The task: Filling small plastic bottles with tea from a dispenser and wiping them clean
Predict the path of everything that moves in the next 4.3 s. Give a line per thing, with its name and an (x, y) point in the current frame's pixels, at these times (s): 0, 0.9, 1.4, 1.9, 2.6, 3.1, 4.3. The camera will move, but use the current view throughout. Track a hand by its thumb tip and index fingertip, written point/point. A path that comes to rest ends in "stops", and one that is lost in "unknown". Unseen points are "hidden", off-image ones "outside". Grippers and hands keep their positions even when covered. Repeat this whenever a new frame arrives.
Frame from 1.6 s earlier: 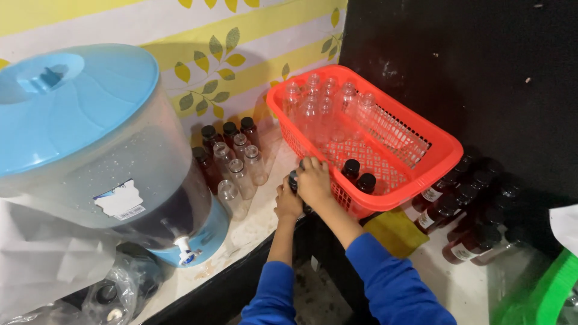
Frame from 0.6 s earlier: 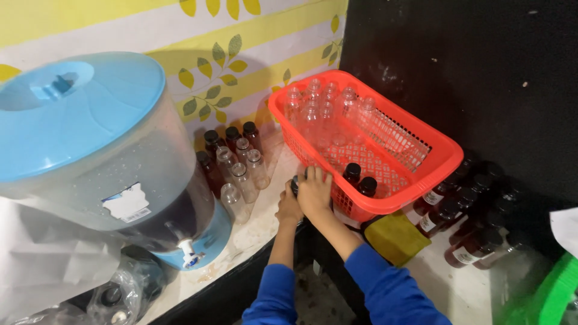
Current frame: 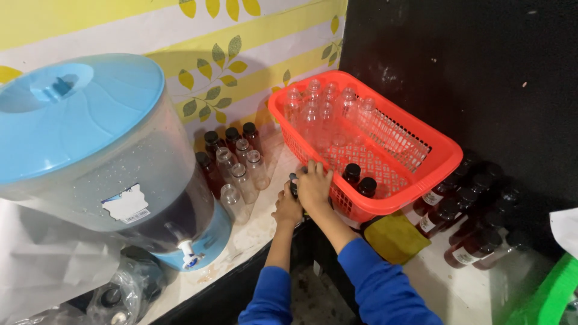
tea-filled bottle with black cap: (294, 192) (294, 192) (295, 195) (296, 200) (293, 203) (303, 226) (294, 215)
dark gray wiping cloth: (307, 193) (306, 193) (308, 190) (314, 203) (316, 201) (312, 202) (303, 222)
left hand: (301, 192)/(293, 182) (300, 191)/(289, 180) (299, 194)/(290, 182) (302, 195)/(289, 183) (291, 185)/(292, 178) (294, 186)/(306, 189) (285, 184)/(288, 189)
right hand: (295, 181)/(299, 172) (293, 178)/(295, 173) (298, 184)/(304, 180) (311, 200)/(313, 195) (299, 234)/(295, 228) (299, 206)/(295, 197) (292, 226)/(293, 212)

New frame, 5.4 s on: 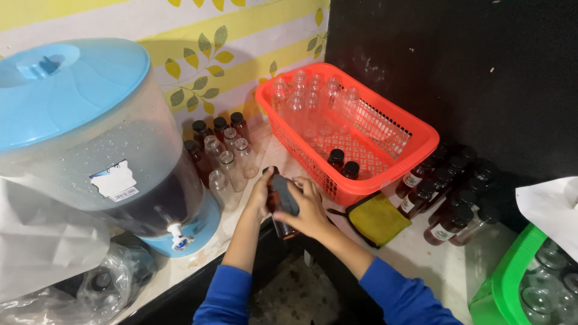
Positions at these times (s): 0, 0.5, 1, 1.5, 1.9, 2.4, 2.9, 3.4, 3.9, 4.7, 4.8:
tea-filled bottle with black cap: (279, 204) (279, 194) (284, 180) (280, 174) (284, 180) (279, 179) (276, 175) (282, 184) (280, 183) (287, 191) (288, 191)
dark gray wiping cloth: (288, 197) (295, 197) (297, 192) (298, 189) (292, 172) (296, 181) (298, 192) (290, 181) (297, 191) (294, 178) (296, 177)
left hand: (275, 166)/(278, 176) (278, 151)/(278, 164) (274, 167)/(295, 173) (272, 158)/(271, 152) (261, 158)/(274, 159) (268, 162)/(286, 169) (266, 169)/(272, 170) (265, 162)/(289, 174) (262, 164)/(287, 169) (262, 172)/(283, 164) (263, 170)/(284, 164)
right hand: (273, 217)/(286, 182) (280, 233)/(282, 194) (286, 218)/(289, 182) (287, 206)/(283, 198) (282, 171)/(281, 164) (289, 177)/(296, 172) (277, 211)/(275, 204) (279, 185)/(277, 175) (294, 187)/(297, 181) (283, 179)/(282, 171) (287, 172)/(289, 164)

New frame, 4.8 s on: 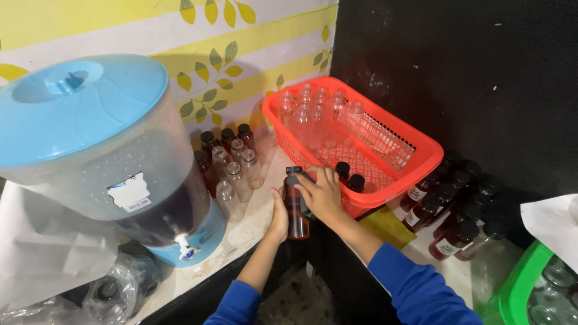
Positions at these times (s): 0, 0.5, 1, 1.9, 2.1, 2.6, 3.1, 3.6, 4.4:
dark gray wiping cloth: (304, 190) (303, 222) (303, 196) (307, 201) (304, 191) (309, 209) (311, 214) (308, 193) (309, 209)
left hand: (271, 183)/(291, 177) (259, 184)/(282, 181) (275, 183)/(292, 181) (286, 182)/(291, 185) (299, 186)/(294, 184) (290, 186)/(287, 188) (286, 185)/(288, 189) (295, 189)/(306, 196) (288, 187)/(287, 187)
right hand: (296, 185)/(297, 177) (293, 229)/(289, 222) (295, 188)/(299, 179) (301, 204)/(297, 198) (300, 190)/(301, 180) (304, 211)/(308, 212) (303, 222)/(297, 214) (301, 191)/(302, 184) (309, 230)/(300, 221)

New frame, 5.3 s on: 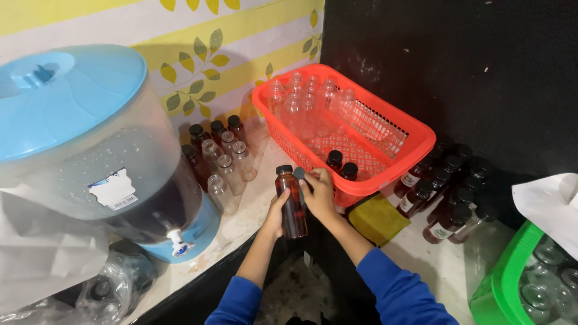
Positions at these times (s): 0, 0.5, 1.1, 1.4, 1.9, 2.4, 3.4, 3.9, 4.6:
tea-filled bottle with black cap: (291, 202) (286, 198) (286, 198) (288, 197) (283, 188) (279, 190) (285, 196) (283, 196) (288, 203)
dark gray wiping cloth: (304, 182) (301, 201) (294, 192) (291, 179) (301, 195) (299, 213) (301, 193) (295, 204) (301, 190)
left hand: (290, 184)/(289, 187) (281, 182)/(286, 186) (280, 175)/(293, 181) (288, 177)/(291, 181) (285, 176)/(283, 180) (271, 177)/(281, 176) (280, 178)/(288, 182) (272, 176)/(292, 185) (276, 178)/(292, 186)
right hand: (300, 180)/(303, 174) (298, 207)/(296, 197) (289, 196)/(286, 190) (287, 174)/(288, 168) (299, 192)/(299, 186) (298, 217)/(286, 214) (298, 200)/(296, 189) (294, 206)/(283, 202) (302, 186)/(304, 186)

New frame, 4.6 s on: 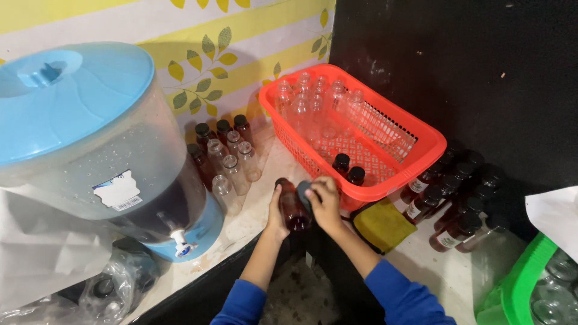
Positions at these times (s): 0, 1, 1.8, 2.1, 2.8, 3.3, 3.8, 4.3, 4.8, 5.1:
tea-filled bottle with black cap: (293, 206) (302, 200) (291, 191) (292, 196) (290, 198) (286, 197) (284, 197) (279, 197) (284, 198) (283, 192)
dark gray wiping cloth: (306, 194) (307, 190) (304, 194) (303, 195) (301, 200) (299, 205) (297, 206) (300, 202) (296, 217) (303, 196)
left hand: (281, 180)/(297, 189) (319, 221)/(300, 194) (302, 197)/(291, 183) (297, 202)/(291, 187) (301, 205)/(293, 190) (292, 206)/(285, 191) (297, 201)/(285, 191) (286, 195)/(282, 192) (296, 200)/(285, 192) (290, 198)/(279, 183)
right hand: (307, 190)/(310, 190) (294, 204)/(307, 183) (303, 181)/(305, 176) (294, 193)/(295, 189) (294, 191)/(296, 185) (293, 196)/(296, 193) (292, 188)/(295, 188) (278, 195)/(279, 192) (291, 196)/(295, 194) (303, 176)/(308, 176)

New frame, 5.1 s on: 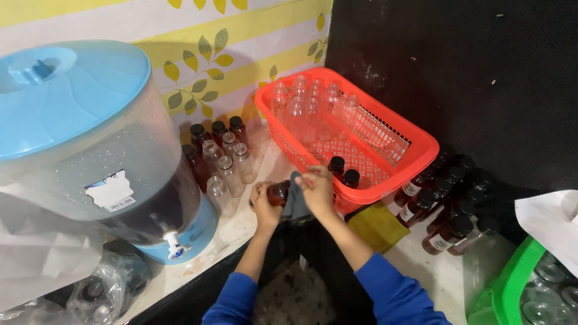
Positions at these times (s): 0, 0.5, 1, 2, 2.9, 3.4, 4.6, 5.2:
tea-filled bottle with black cap: (276, 194) (270, 184) (293, 185) (292, 195) (286, 196) (285, 202) (288, 196) (284, 193)
dark gray wiping cloth: (296, 199) (293, 207) (293, 224) (299, 188) (293, 202) (297, 193) (296, 178) (298, 187)
left hand: (283, 201)/(273, 186) (277, 203)/(282, 183) (289, 172)/(290, 181) (269, 184)/(287, 179) (255, 184)/(280, 179) (288, 191)/(287, 192) (263, 172)/(292, 178) (277, 176)/(284, 177)
right hand: (296, 178)/(302, 178) (274, 214)/(287, 180) (285, 203)/(299, 186) (282, 190)/(283, 184) (281, 210)/(282, 205) (286, 174)/(291, 171) (283, 179)/(276, 177) (293, 186)/(296, 178)

